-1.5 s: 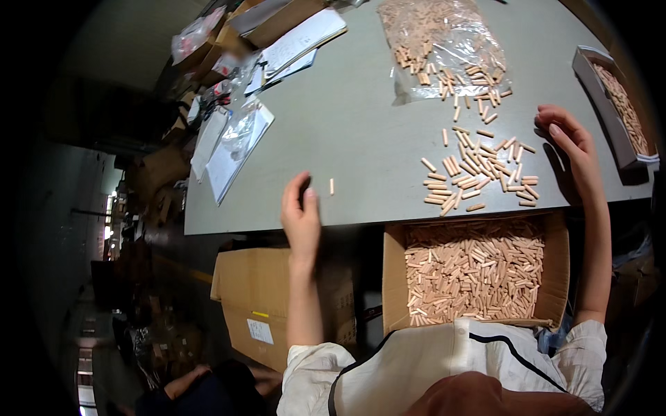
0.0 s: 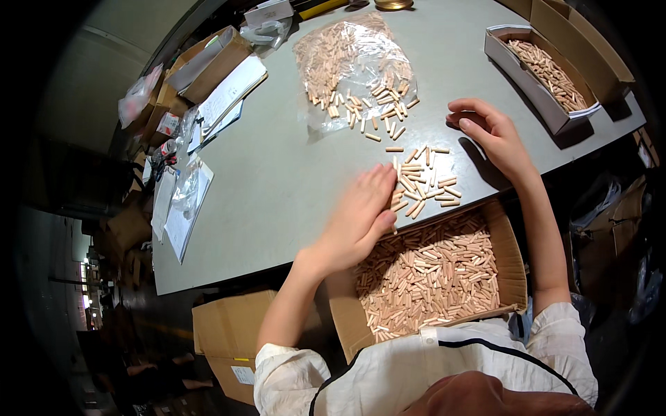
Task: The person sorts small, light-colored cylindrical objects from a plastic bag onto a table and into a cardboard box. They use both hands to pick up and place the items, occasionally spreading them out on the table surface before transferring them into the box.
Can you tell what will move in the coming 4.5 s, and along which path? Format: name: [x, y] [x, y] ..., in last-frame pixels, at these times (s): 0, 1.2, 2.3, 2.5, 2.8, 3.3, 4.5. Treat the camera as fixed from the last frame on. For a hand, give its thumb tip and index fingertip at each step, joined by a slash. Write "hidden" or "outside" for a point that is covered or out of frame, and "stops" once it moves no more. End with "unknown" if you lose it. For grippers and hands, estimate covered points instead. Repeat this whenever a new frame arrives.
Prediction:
pile of wooden dowels: [416, 182] [441, 181] hidden hidden hidden hidden hidden
pile of wooden dowels: [354, 94] [354, 94] [346, 96] [367, 92] [389, 106] [373, 144] [399, 135]
left hand: [391, 213]/[391, 170] [439, 157]/[441, 128] [321, 66]/[310, 68] [348, 78]/[346, 77] [383, 121]/[381, 104] [377, 205]/[342, 156] [409, 222]/[392, 138]
right hand: [462, 122]/[451, 110] [461, 120]/[450, 110] [452, 116]/[443, 110] [458, 116]/[448, 110] [459, 116]/[451, 110] [402, 209]/[391, 150] [469, 159]/[477, 110]

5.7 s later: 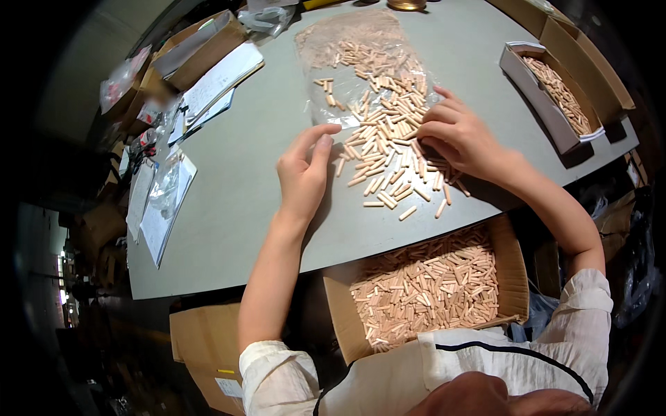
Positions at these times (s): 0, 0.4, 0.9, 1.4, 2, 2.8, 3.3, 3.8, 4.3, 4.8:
pile of wooden dowels: [395, 146] [398, 148] [402, 171] [399, 147] [405, 157] [399, 156] [399, 159] [401, 155] [400, 163] [400, 163]
small wooden dowel: hidden hidden [346, 141] [300, 140] hidden hidden hidden hidden hidden hidden
left hand: [328, 137]/[337, 130] [335, 138]/[345, 130] [356, 149]/[354, 148] [289, 128]/[300, 124] [300, 126]/[309, 146] [311, 128]/[321, 140] [305, 133]/[305, 134] [296, 142]/[289, 144] [248, 153]/[238, 162] [373, 175]/[352, 183]
right hand: [431, 138]/[425, 133] [440, 130]/[435, 127] [349, 139]/[353, 135] [410, 241]/[387, 171] [489, 176]/[464, 159] [479, 223]/[456, 207] [467, 252]/[442, 178] [448, 154]/[429, 122] [486, 117]/[469, 112] [477, 130]/[465, 130]

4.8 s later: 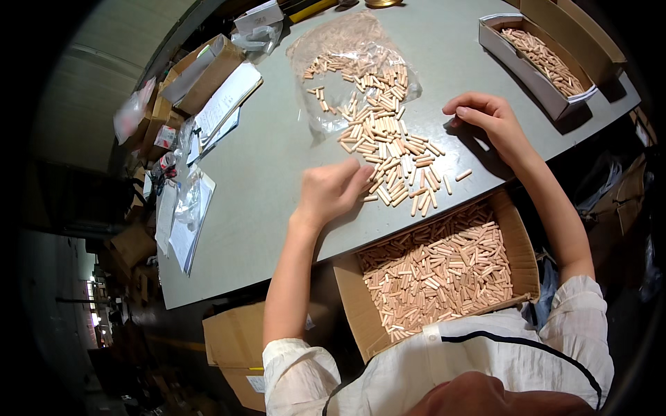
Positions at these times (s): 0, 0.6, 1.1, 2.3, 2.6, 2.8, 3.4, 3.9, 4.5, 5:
left hand: [368, 170]/[350, 180] [301, 134]/[310, 156] [322, 138]/[327, 158] [284, 136]/[300, 142] [287, 136]/[293, 148] [280, 139]/[287, 141] [281, 134]/[288, 141] [289, 137]/[299, 131] [299, 138]/[308, 132] [322, 144]/[324, 143]
right hand: [459, 111]/[448, 113] [457, 162]/[432, 162] [441, 157]/[433, 148] [431, 286]/[398, 229] [457, 146]/[440, 119] [450, 137]/[434, 115] [484, 170]/[456, 150] [464, 164]/[438, 145] [460, 194]/[439, 191] [416, 199]/[389, 137]

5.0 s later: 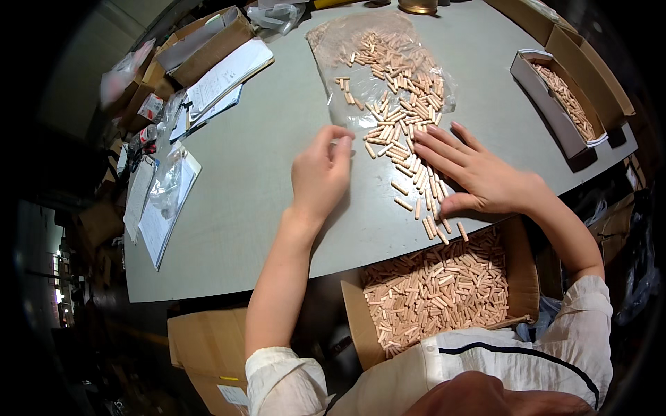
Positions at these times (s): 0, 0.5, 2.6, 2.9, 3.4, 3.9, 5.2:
pile of wooden dowels: [418, 158] [425, 159] [443, 200] [442, 199] [444, 200] [427, 203] [411, 227]
small wooden dowel: hidden hidden [372, 150] [374, 158] [376, 156] [393, 179] hidden
left hand: [344, 138]/[345, 138] [357, 163]/[377, 142] [356, 148]/[354, 139] [370, 158]/[368, 156] [368, 157]/[368, 156] [384, 177]/[383, 174] [351, 132]/[357, 137]
right hand: [441, 215]/[420, 145] [491, 120]/[466, 111] [518, 136]/[470, 143] [517, 131]/[484, 141] [529, 155]/[471, 156] [548, 144]/[500, 168] [426, 218]/[396, 210]

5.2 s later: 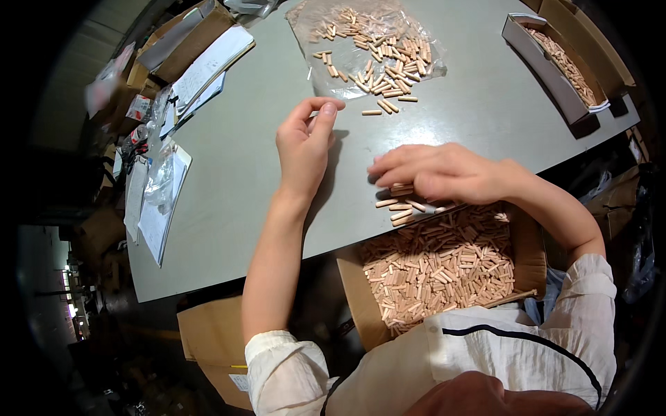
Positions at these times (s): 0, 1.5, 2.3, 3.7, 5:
pile of wooden dowels: [385, 60] [391, 109] [409, 120] [415, 133] [435, 149]
left hand: [334, 106]/[341, 110] [366, 131]/[347, 117] [382, 146]/[344, 114] [326, 104]/[338, 120] [350, 126]/[345, 118]
right hand: [418, 189]/[388, 182] [413, 150]/[396, 102] [431, 135]/[424, 79] [430, 140]/[409, 105] [466, 233]/[454, 156]

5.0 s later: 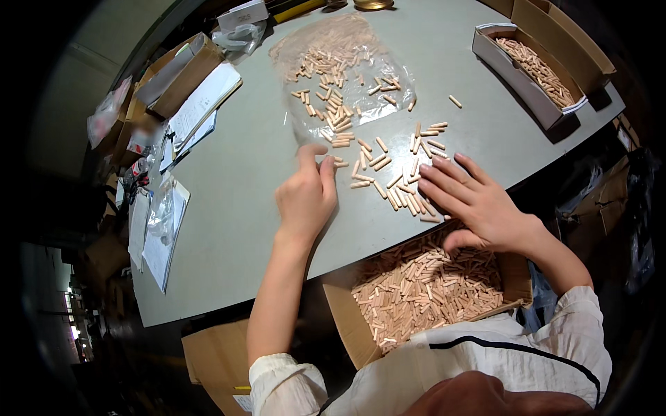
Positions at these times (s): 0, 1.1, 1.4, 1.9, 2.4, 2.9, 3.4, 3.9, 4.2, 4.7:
pile of wooden dowels: [408, 175] [396, 176] [401, 180] [407, 179] [407, 179] [401, 191] [406, 183] [406, 183] [406, 183] [409, 191]
left hand: [328, 161]/[322, 153] [317, 157]/[317, 148] [314, 159]/[314, 150] [341, 168]/[343, 166] [327, 157]/[328, 155] [331, 158]/[330, 155] [323, 157]/[316, 148] [346, 167]/[345, 167] [278, 154]/[286, 158] [283, 139]/[300, 149]
right hand: [443, 252]/[425, 181] [369, 147]/[347, 124] [364, 184]/[339, 155] [485, 108]/[464, 109] [466, 128]/[449, 118] [418, 200]/[391, 168] [379, 131]/[357, 129] [397, 79]/[379, 93] [395, 83]/[377, 98] [390, 144]/[381, 177]

